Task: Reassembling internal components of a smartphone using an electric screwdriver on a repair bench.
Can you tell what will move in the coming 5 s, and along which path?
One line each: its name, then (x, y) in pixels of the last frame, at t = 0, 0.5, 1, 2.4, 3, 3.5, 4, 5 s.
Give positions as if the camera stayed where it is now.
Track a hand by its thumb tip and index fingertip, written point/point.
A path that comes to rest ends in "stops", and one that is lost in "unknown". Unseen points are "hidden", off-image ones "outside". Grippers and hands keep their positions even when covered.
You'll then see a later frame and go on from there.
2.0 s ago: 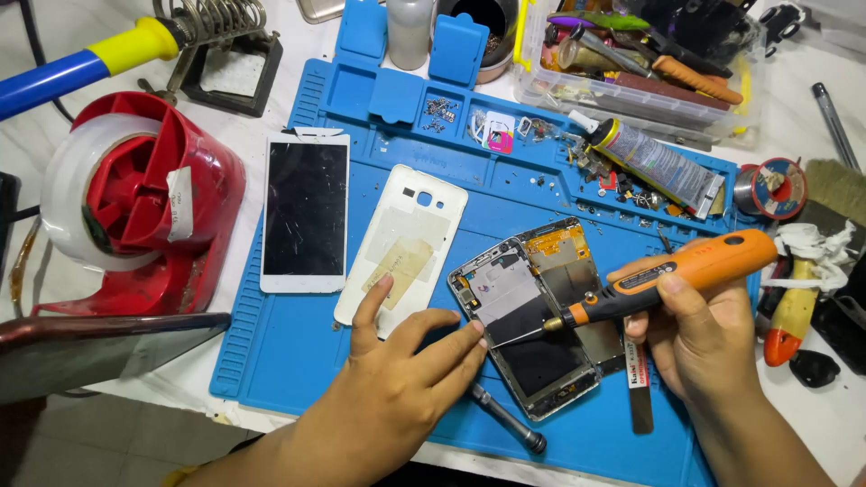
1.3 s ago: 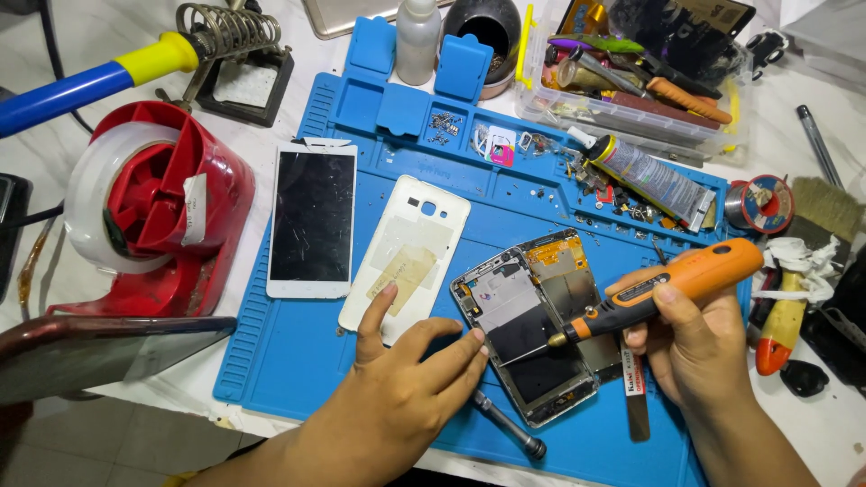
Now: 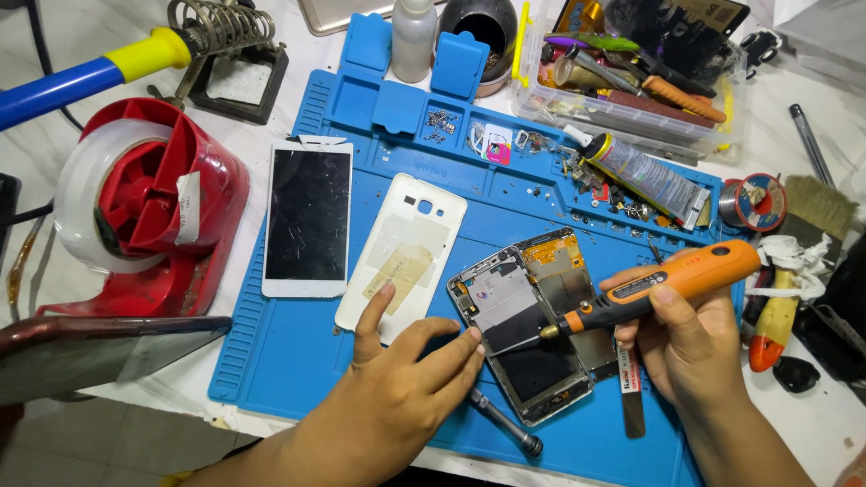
orange and black electric rotary tool: (656, 289) (657, 287) (658, 291) (593, 377) (558, 386) (557, 382) (572, 373) (553, 381)
right hand: (657, 287)/(668, 274) (656, 283)/(660, 281) (658, 289)/(667, 277) (624, 414)/(620, 382) (582, 376)/(587, 415) (586, 408)/(579, 389) (601, 365)/(592, 400) (572, 431)/(574, 365)

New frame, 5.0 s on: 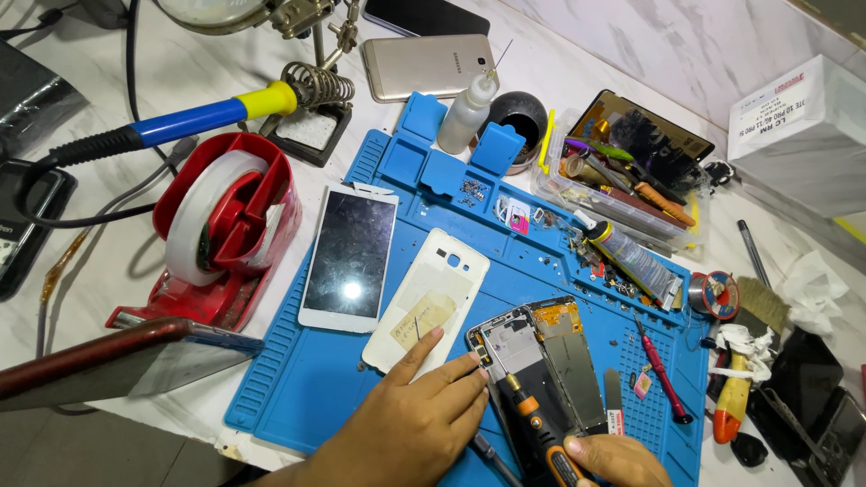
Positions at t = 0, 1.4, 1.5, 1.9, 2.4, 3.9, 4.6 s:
right hand: outside/(567, 423) (579, 476)/(570, 426) stops

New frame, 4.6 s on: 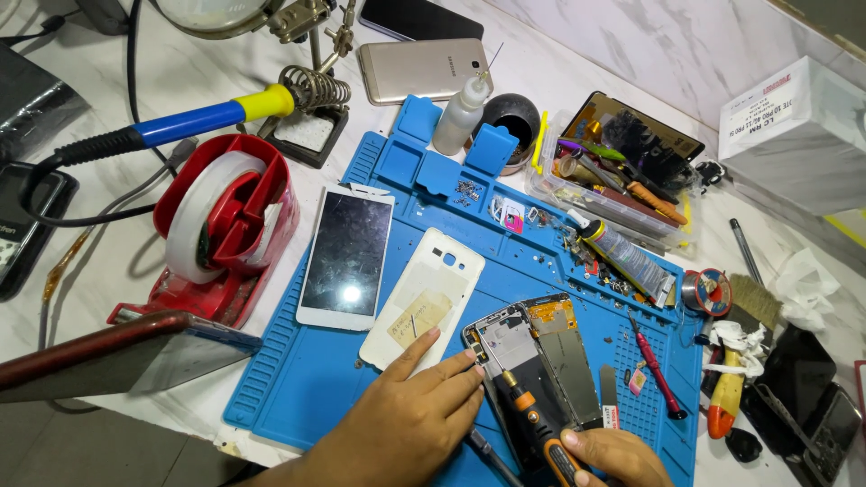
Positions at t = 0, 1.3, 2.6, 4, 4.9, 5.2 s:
orange and black electric rotary tool: (543, 434) (544, 434) (652, 407) (656, 398) (691, 379) (671, 355)
metal-backed display panel with orange flex circuit: (566, 361) (566, 361) (566, 361) (566, 361) (571, 383) (575, 392)
left hand: (471, 406)/(484, 392) (471, 407)/(485, 393) (470, 409)/(484, 395) (468, 411)/(483, 395) (464, 408)/(482, 398) (473, 450)/(489, 406)
right hand: (579, 469)/(568, 422) (578, 469)/(567, 421) (651, 412)/(662, 390) (657, 405)/(664, 382) (710, 375)/(691, 368) (693, 347)/(685, 348)

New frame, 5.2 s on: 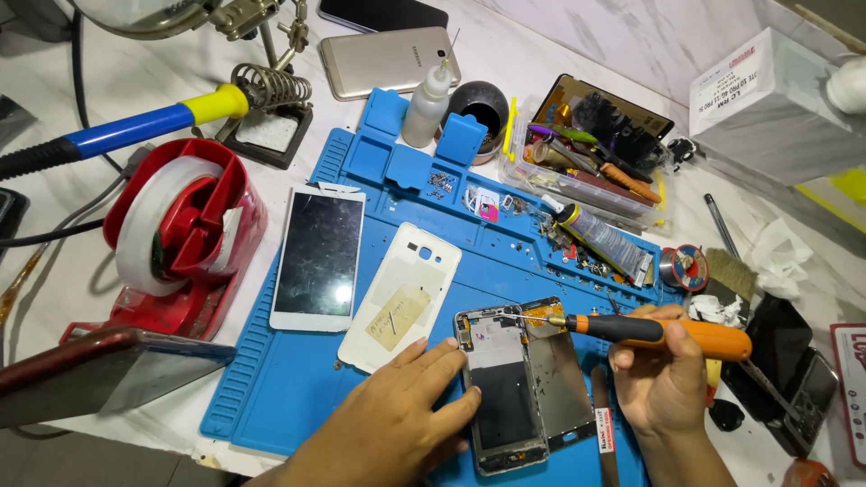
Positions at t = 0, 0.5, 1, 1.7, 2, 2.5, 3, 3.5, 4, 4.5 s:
orange and black electric rotary tool: (649, 333) (633, 318) (641, 320) (635, 319) (633, 322) (635, 321) (635, 323) (638, 322) (639, 324) (644, 327)
left hand: (458, 442)/(471, 397) (452, 449)/(477, 395) (452, 445)/(477, 396) (452, 443)/(478, 394) (453, 443)/(477, 394) (453, 441)/(477, 396) (455, 436)/(478, 395) outside (452, 485)/(431, 485) (442, 475)/outside
right hand: (669, 323)/(662, 325) (649, 305)/(648, 307) (655, 309)/(654, 311) (650, 309)/(647, 308) (649, 311)/(648, 308) (651, 311)/(652, 306) (651, 314)/(651, 308) (653, 313)/(656, 309) (653, 313)/(655, 310) (654, 322)/(659, 314)

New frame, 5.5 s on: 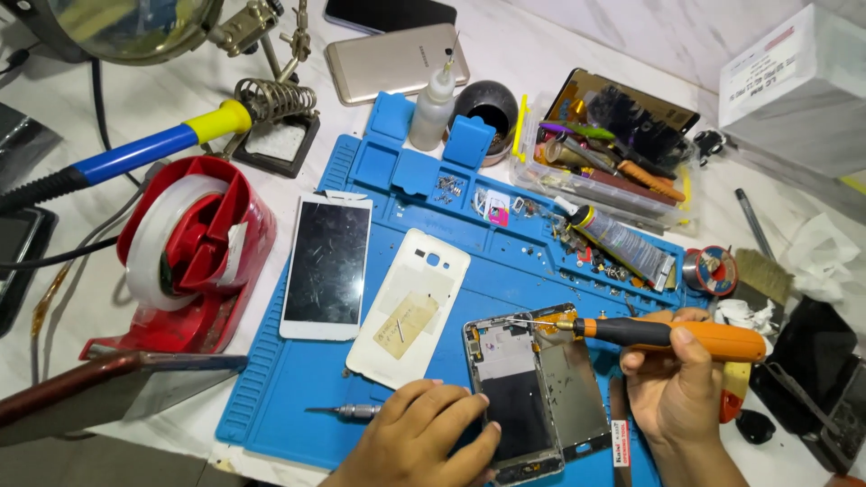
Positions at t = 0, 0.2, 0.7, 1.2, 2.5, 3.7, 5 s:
left hand: (494, 456)/(490, 427) (488, 448)/(481, 422) (473, 437)/(463, 433) (471, 423)/(473, 429) stops

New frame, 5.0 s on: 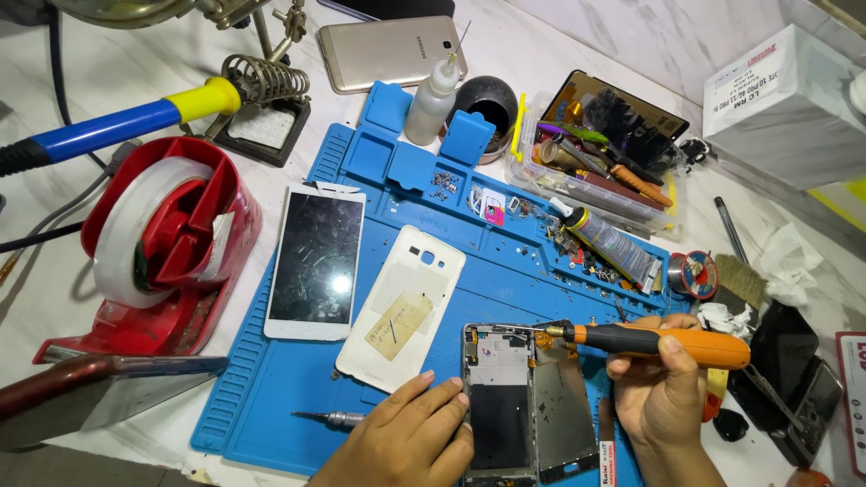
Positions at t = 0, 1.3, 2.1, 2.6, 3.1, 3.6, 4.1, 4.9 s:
orange and black electric rotary tool: (649, 342) (673, 351) outside outside outside outside outside outside
left hand: (467, 432)/(465, 436) (468, 441)/(470, 433) (483, 480)/(475, 477) (480, 469)/(472, 477) (481, 472)/(468, 479) (476, 470)/(465, 480) (475, 470)/(465, 480) outside
right hand: (665, 338)/(668, 332) (697, 347)/(687, 341) outside/(702, 450) outside outside outside outside outside

